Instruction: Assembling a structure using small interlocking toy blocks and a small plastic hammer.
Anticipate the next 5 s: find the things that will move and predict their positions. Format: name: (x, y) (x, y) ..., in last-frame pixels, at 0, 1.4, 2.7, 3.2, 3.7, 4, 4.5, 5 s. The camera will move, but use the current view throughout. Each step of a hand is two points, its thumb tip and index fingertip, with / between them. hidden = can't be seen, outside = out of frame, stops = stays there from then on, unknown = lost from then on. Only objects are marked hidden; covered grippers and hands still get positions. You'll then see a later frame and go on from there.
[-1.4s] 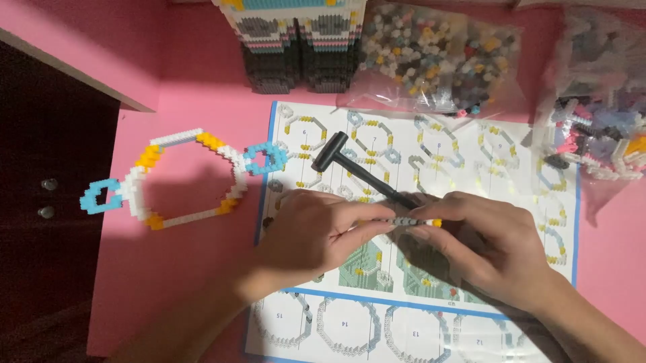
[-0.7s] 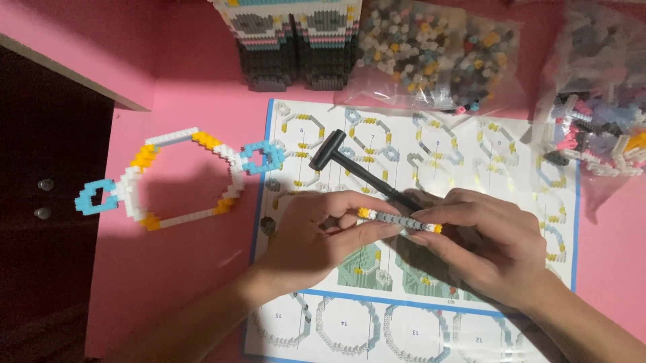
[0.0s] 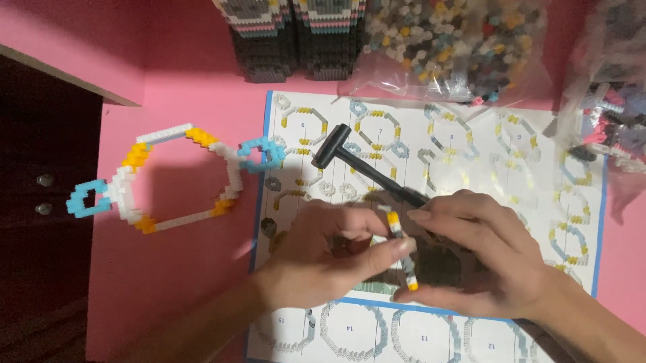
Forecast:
gray block strip with yellow ends: (404, 252) (391, 234) (374, 196) (378, 196) (359, 186) (360, 190) (369, 202) (368, 207)
small yellow block: hidden hidden hidden (638, 277) (424, 213) (439, 217) (428, 215) (426, 210)
left hand: (405, 246)/(390, 258) (410, 248)/(412, 238) (388, 202)/(394, 209) (391, 204)/(405, 205) (381, 198)/(389, 198) (388, 203)/(388, 201) (400, 216)/(397, 209) (397, 217)/(390, 212)
right hand: (399, 300)/(425, 217) (417, 266)/(437, 240) unknown

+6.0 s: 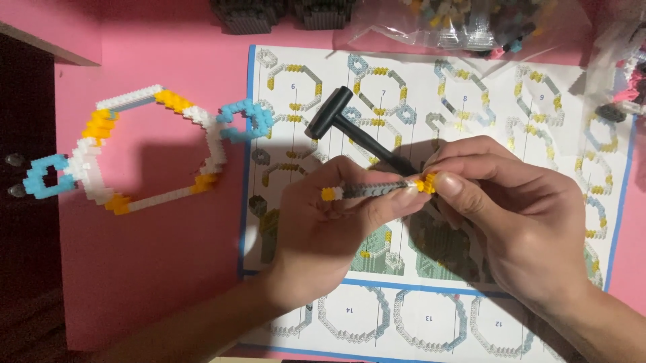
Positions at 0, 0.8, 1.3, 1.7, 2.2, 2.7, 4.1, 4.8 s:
gray block strip with yellow ends: (372, 190) (372, 195) (372, 196) (371, 186) (342, 191) (334, 183) (343, 192) (374, 184)
small yellow block: (429, 183) (424, 184) (422, 183) (426, 193) (401, 197) hidden hidden hidden
small yellow block: hidden hidden hidden hidden hidden hidden outside (435, 216)
left hand: (408, 193)/(388, 196) (406, 195)/(385, 196) (404, 195)/(385, 198) (429, 216)/(421, 194) (415, 209)/(412, 210) (401, 181)/(424, 219) (397, 195)/(450, 171) (424, 215)/(432, 192)
right hand: (443, 183)/(432, 174) (436, 183)/(425, 177) (434, 182)/(424, 177) (440, 193)/(433, 190) (597, 256)/(579, 225) outside (611, 270)/(609, 258) (429, 232)/(426, 205)

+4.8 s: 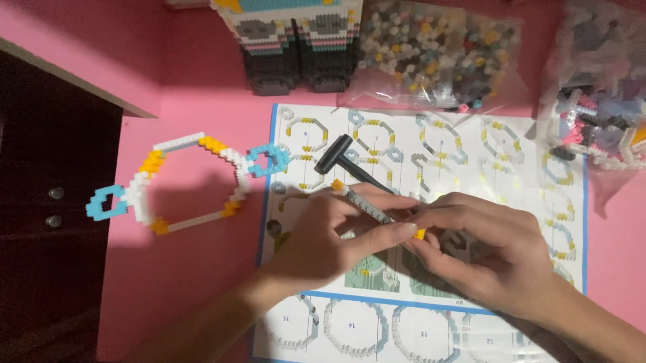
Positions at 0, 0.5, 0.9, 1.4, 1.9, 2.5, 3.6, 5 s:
gray block strip with yellow ends: (371, 209) (362, 206) (363, 201) (364, 204) (357, 198) (359, 200) (361, 209) (358, 212)
small yellow block: hidden (403, 217) (405, 218) (409, 212) (402, 204) (405, 209) (408, 215) (401, 214)
small yellow block: (420, 234) (431, 214) (435, 218) (418, 223) (410, 216) (425, 209) (418, 212) (409, 209)
left hand: (409, 231)/(418, 216) (395, 228)/(401, 201) (394, 220)/(402, 204) (395, 216)/(401, 203) (385, 207)/(395, 194) (388, 210)/(398, 201) (394, 217)/(396, 204) (391, 217)/(393, 203)
right hand: (416, 247)/(413, 226) (431, 231)/(434, 173) (428, 237)/(436, 222) (411, 238)/(422, 224) (412, 228)/(413, 204) (431, 217)/(424, 216) (426, 216)/(416, 218) (414, 212)/(409, 218)

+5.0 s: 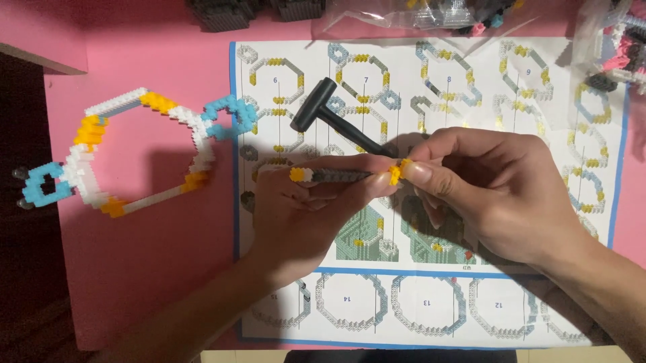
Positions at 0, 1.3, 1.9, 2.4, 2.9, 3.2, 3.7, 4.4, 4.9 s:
gray block strip with yellow ends: (343, 175) (353, 134) (367, 143) (378, 141) stops
black plastic hammer: (353, 134) (371, 150) (524, 141) (518, 190) (481, 193) (481, 202) (462, 199) (472, 191) (456, 194)
left hand: (382, 180)/(384, 163) (315, 121)/(340, 121) (344, 137)/(362, 121) (378, 239)/(382, 121) (374, 243)/(376, 115) (375, 244)/(377, 115) (369, 240)/(374, 115) (367, 236)/(373, 116) (370, 234)/(376, 115)
right hand: (411, 171)/(405, 179) (407, 195)/(426, 154) (599, 175)/(611, 165) (570, 252)/(551, 266) (542, 250)/(533, 251) (534, 259)/(526, 257) (522, 255)/(527, 256) (527, 253)/(526, 252) (513, 252)/(511, 253)

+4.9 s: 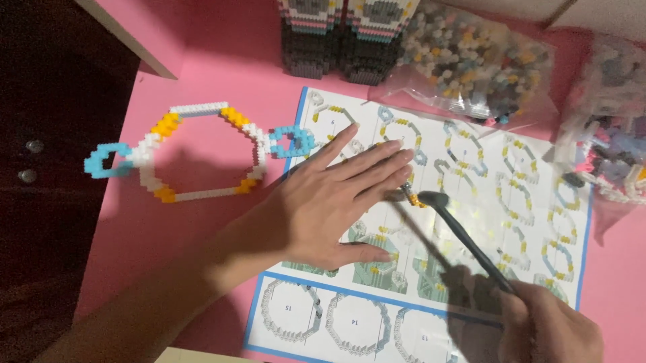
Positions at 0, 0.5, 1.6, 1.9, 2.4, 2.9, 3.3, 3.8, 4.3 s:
gray block strip with yellow ends: (405, 187) (405, 187) (396, 245) (413, 249) (410, 269) (411, 235) (405, 237) (415, 232) (415, 227)
black plastic hammer: (467, 240) (468, 233) (481, 188) (386, 169) (393, 169) stops
left hand: (393, 261)/(415, 166) (394, 260)/(414, 166) (408, 247)/(406, 222) (418, 242)/(408, 247) (411, 263)/(418, 251) (418, 246)/(425, 222) (416, 248)/(416, 217) (416, 210)/(405, 233) (419, 212)/(422, 222)
right hand: (507, 296)/(501, 301) (508, 282)/(500, 293) (525, 240)/(519, 232) (447, 203)/(450, 196) (424, 200)/(450, 197) (432, 258)/(444, 221) (446, 252)/(451, 228) (437, 268)/(460, 254) (438, 262)/(460, 248)

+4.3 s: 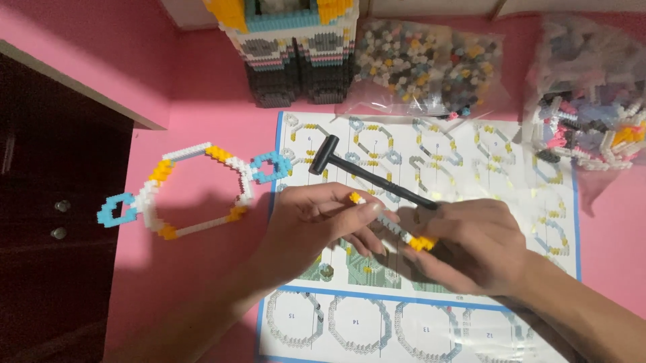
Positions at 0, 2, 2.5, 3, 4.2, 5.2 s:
gray block strip with yellow ends: (388, 224) (366, 216) (372, 216) (373, 227) (354, 257) (339, 249)
small yellow block: hidden hidden hidden (533, 247) (397, 210) (390, 213)
left hand: (377, 209)/(387, 217) (353, 192)/(369, 207) (357, 194)/(369, 210) (365, 209)/(374, 208) (375, 233)/(385, 248) (368, 230)/(380, 222)
right hand: (407, 253)/(424, 236) outside unknown

